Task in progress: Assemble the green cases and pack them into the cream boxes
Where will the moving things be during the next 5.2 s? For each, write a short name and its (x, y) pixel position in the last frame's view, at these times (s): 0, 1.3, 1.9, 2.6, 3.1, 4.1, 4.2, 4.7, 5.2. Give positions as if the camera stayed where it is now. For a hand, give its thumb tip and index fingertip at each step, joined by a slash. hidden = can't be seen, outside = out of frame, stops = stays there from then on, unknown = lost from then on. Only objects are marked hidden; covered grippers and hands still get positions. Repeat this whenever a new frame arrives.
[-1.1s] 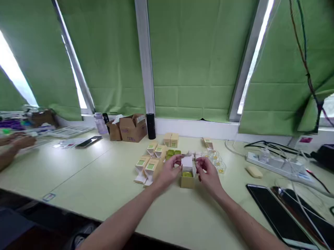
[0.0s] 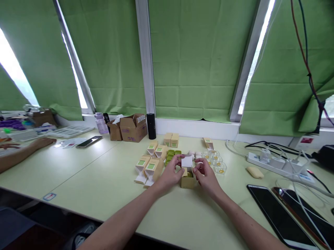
left hand: (184, 171)/(185, 158) (185, 170)/(186, 165) (185, 170)/(186, 168) (184, 176)/(186, 175) (182, 176)/(184, 176) (182, 179)/(182, 180) (182, 179)/(181, 181) (178, 168)/(183, 167) (176, 168)/(180, 169)
right hand: (193, 167)/(195, 163) (191, 169)/(192, 164) (194, 172)/(193, 171) (195, 176)/(193, 176) (196, 177)/(194, 177) (196, 179)/(195, 182) (196, 180)/(195, 183) (197, 181)/(195, 176) (198, 173)/(197, 168)

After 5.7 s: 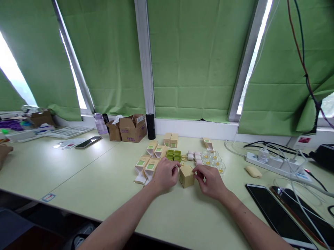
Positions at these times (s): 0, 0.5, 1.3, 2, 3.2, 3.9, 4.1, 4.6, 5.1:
cream cardboard box: (187, 176) (188, 176) (189, 175) (185, 142) (181, 140) stops
left hand: (176, 169)/(181, 169) (178, 174)/(181, 176) (187, 180)/(193, 169) (180, 143)/(187, 137) (187, 154)/(188, 147) (189, 150)/(188, 143) (190, 149)/(187, 142) (190, 148)/(187, 141) (186, 147)/(188, 147)
right hand: (198, 176)/(195, 175) (198, 170)/(192, 168) (199, 178)/(196, 177) stops

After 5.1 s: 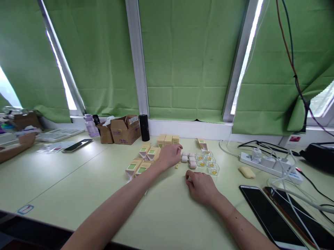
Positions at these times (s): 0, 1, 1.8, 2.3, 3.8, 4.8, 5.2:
green case: (162, 167) (162, 167) (173, 167) (181, 169) (181, 170) (181, 173) (172, 158)
left hand: (179, 150)/(182, 150) (156, 169)/(158, 169) (165, 171)/(170, 174) (173, 175)/(178, 171) (173, 169)/(175, 170) (176, 177)/(183, 166) (171, 163)/(170, 152)
right hand: (191, 182)/(189, 180) (191, 183)/(188, 181) (185, 178)/(184, 170) (186, 175)/(186, 163) (183, 177)/(182, 164) (185, 172)/(180, 166) (181, 178)/(175, 171)

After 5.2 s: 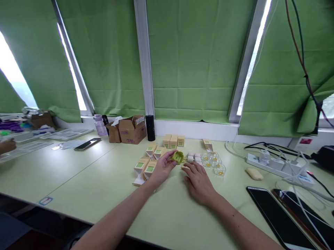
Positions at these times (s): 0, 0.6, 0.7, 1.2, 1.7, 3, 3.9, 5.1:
green case: (178, 157) (180, 157) (180, 157) (182, 152) (183, 160) (188, 166) (190, 168) (190, 169)
small yellow loop: hidden hidden hidden (188, 172) (194, 168) (192, 167) (193, 168) hidden
left hand: (178, 161)/(177, 151) (179, 162)/(177, 151) (179, 161)/(178, 150) (182, 157)/(180, 146) (183, 165)/(182, 154) (187, 171)/(187, 159) (190, 176)/(190, 163) (190, 176)/(190, 162)
right hand: (187, 177)/(181, 170) (182, 179)/(180, 169) (183, 178)/(180, 171) (192, 173)/(186, 173) (195, 165)/(192, 162) (194, 168)/(192, 165) (195, 170)/(192, 168) (196, 173)/(192, 167)

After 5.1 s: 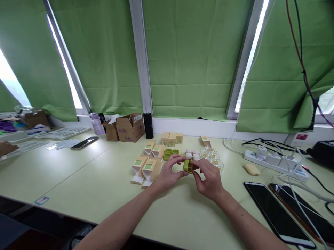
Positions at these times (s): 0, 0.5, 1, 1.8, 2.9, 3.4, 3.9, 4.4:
left hand: (188, 173)/(188, 159) (189, 173)/(187, 157) (184, 165)/(184, 165) (186, 164)/(184, 167) (185, 163)/(183, 166) (184, 162)/(181, 166) (178, 161)/(177, 154) (185, 170)/(187, 158)
right hand: (194, 170)/(189, 164) (192, 172)/(187, 158) (192, 170)/(190, 159) (191, 170)/(189, 160) (191, 170)/(189, 160) (191, 169)/(190, 159) (194, 169)/(190, 157) (192, 170)/(187, 163)

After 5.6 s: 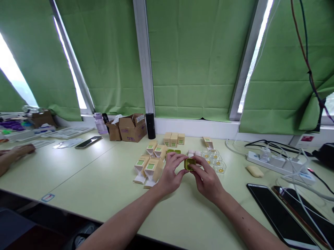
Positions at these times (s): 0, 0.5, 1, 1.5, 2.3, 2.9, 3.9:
green case: (190, 165) (190, 164) (192, 161) (191, 165) (190, 168) (183, 161) (182, 159)
left hand: (187, 169)/(189, 158) (188, 169)/(189, 157) (182, 166)/(187, 156) (185, 170)/(191, 159) (191, 173)/(190, 160) (187, 168)/(183, 156) (186, 166)/(182, 155)
right hand: (195, 171)/(186, 165) (195, 170)/(189, 162) (195, 164)/(191, 162) (197, 159)/(190, 164) (198, 161)/(196, 172) (204, 164)/(199, 157) (202, 156)/(202, 156)

